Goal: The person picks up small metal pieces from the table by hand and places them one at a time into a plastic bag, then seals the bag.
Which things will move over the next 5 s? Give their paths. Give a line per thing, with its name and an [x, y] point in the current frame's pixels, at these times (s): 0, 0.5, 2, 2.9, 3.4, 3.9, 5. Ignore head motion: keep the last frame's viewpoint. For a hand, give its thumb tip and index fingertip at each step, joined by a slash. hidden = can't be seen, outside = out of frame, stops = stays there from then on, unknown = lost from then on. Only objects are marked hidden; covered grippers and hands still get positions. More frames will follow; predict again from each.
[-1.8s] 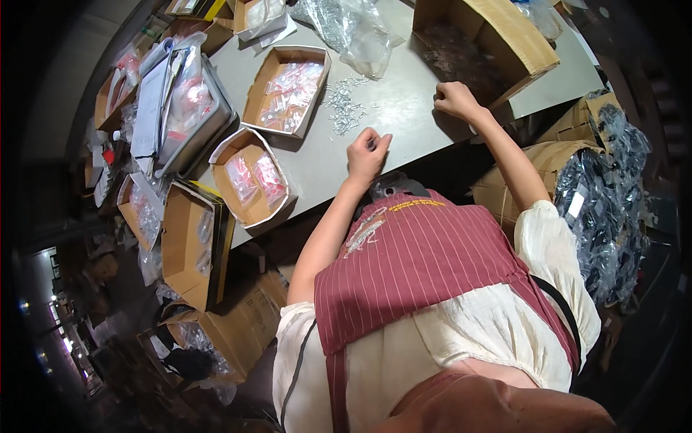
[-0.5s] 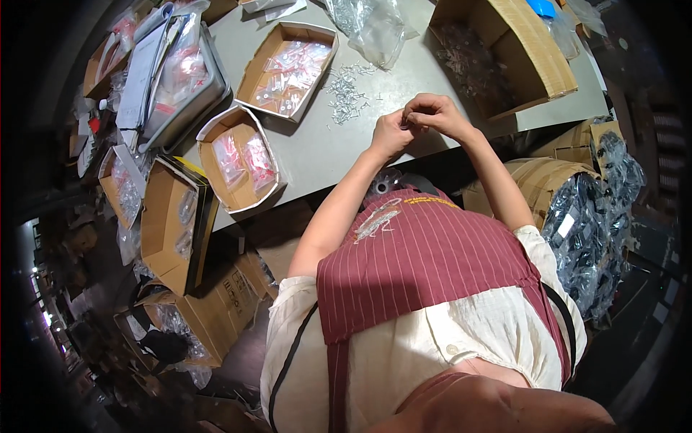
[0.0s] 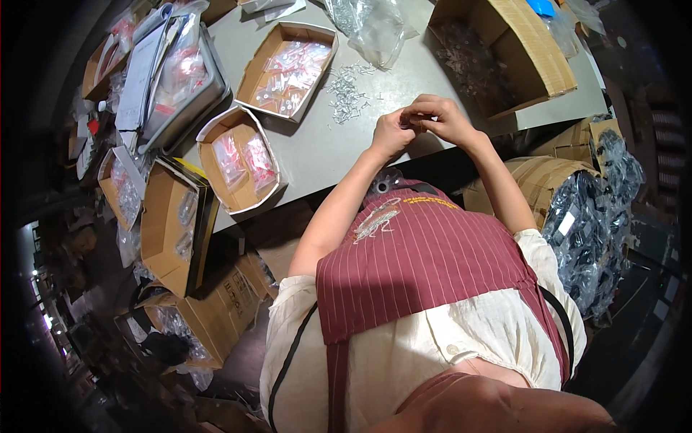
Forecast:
small clear zip bag: [408, 122] [403, 123] [410, 123] [401, 114] [402, 113] [391, 132] [373, 138]
left hand: [417, 127]/[420, 116] [421, 123]/[408, 128] [411, 127]/[413, 122] [409, 121]/[413, 109] [409, 125]/[412, 106] [410, 132]/[406, 126] [386, 137]/[378, 134]
right hand: [415, 122]/[407, 115] [442, 103]/[435, 94] [406, 117]/[416, 112] [411, 113]/[409, 104] [412, 113]/[409, 104] [408, 111]/[404, 99] [386, 134]/[384, 126]

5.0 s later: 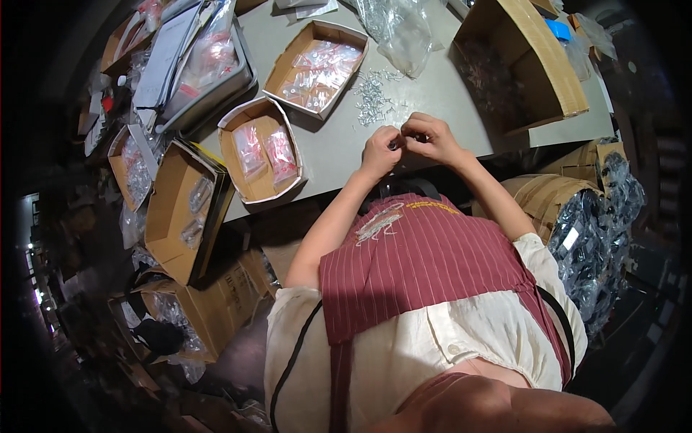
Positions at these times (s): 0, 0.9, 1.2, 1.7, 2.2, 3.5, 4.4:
right hand: [409, 140]/[407, 132] [417, 109]/[417, 103] [410, 106]/[411, 102] [410, 98]/[412, 93] [403, 97]/[407, 93] [406, 146]/[393, 138] [403, 142]/[407, 139]

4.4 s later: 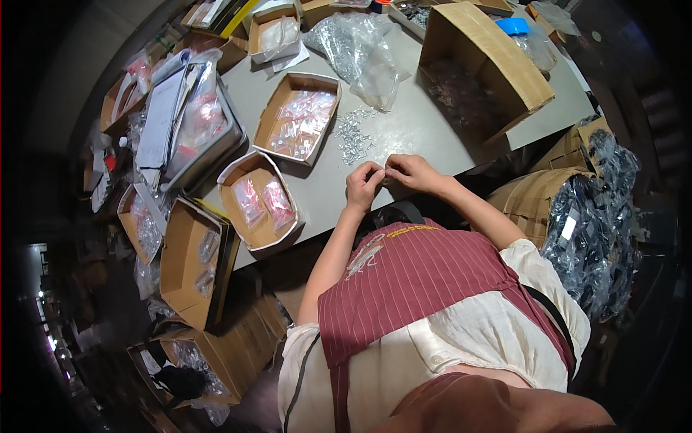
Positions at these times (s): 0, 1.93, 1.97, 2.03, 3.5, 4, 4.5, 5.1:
small clear zip bag: [385, 179] [441, 117] stops
left hand: [382, 171]/[380, 174] [377, 164]/[379, 164] [378, 164]/[380, 164] [381, 162]/[384, 162] [377, 164]/[378, 163] [375, 163]/[377, 162] [309, 115]/[292, 115] [326, 110]/[323, 117]
right hand: [387, 173]/[391, 170] [601, 338]/[594, 319] [605, 335]/[599, 320] [623, 321]/[618, 317] [626, 278]/[627, 259] [445, 93]/[443, 115] [407, 157]/[402, 152] [409, 157]/[403, 154]

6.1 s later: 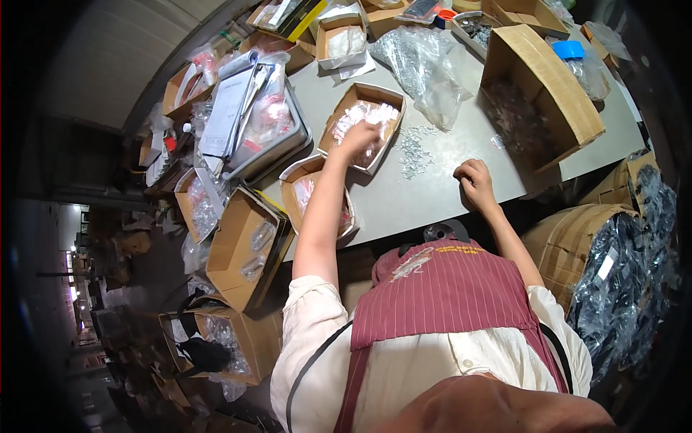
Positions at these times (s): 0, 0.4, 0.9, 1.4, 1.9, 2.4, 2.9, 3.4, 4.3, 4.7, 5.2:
small clear zip bag: hidden [372, 159] [411, 197] [417, 215] [409, 212] [420, 226] [422, 225] [422, 222] [426, 217] [414, 208] hidden
left hand: [376, 132]/[377, 135] [383, 155]/[380, 155] [402, 197]/[404, 198] [412, 205]/[412, 201] [414, 207]/[412, 201] [420, 220]/[421, 230] [421, 223]/[417, 229] [429, 223]/[423, 208] [422, 214]/[428, 212] [410, 209]/[402, 197] [418, 217]/[412, 218]
right hand: [466, 178]/[460, 175] [460, 178]/[454, 171] [419, 195]/[418, 189] [423, 210]/[421, 208] [419, 218]/[430, 219] [422, 236]/[430, 235] [428, 222]/[435, 226] [429, 213]/[433, 208] [433, 219]/[435, 211] [432, 212]/[429, 208] [426, 231]/[414, 228]

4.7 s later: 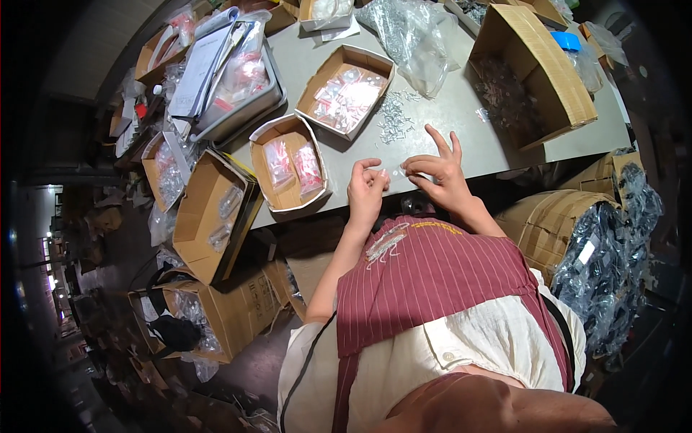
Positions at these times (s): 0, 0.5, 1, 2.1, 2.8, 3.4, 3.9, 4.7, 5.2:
clear plastic funnel: [417, 205] hidden hidden [419, 211] [423, 205] [425, 210] [429, 214] stops
left hand: [388, 174]/[381, 162] [396, 183]/[391, 184] [383, 205]/[361, 216] [422, 220]/[412, 218] [432, 214]/[428, 205] [436, 219]/[432, 215] [440, 219]/[436, 208] stops
right hand: [412, 179]/[410, 174] [405, 198]/[393, 194] [404, 160]/[409, 130] [412, 172]/[416, 148] [434, 229]/[424, 217] [438, 229]/[427, 219] [428, 172]/[420, 150] [411, 196]/[406, 156] [433, 163]/[428, 143]

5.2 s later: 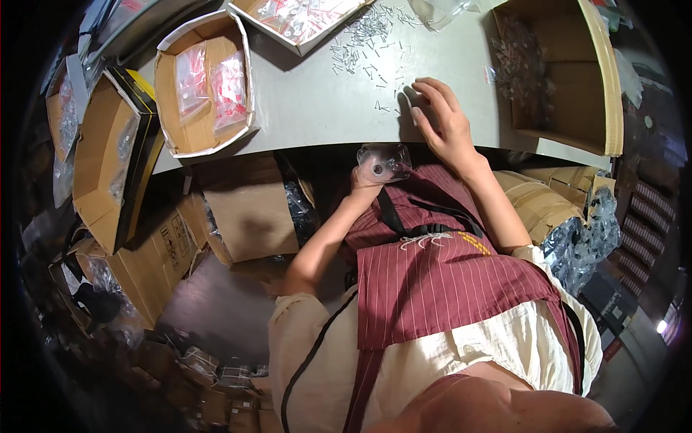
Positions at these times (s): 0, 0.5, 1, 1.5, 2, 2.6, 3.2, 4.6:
right hand: [414, 113]/[416, 84] [405, 116]/[402, 107] [404, 115]/[395, 105] [409, 118]/[393, 102] [396, 136]/[382, 111] [444, 126]/[424, 108] [424, 104]/[402, 74] [413, 141]/[398, 130]

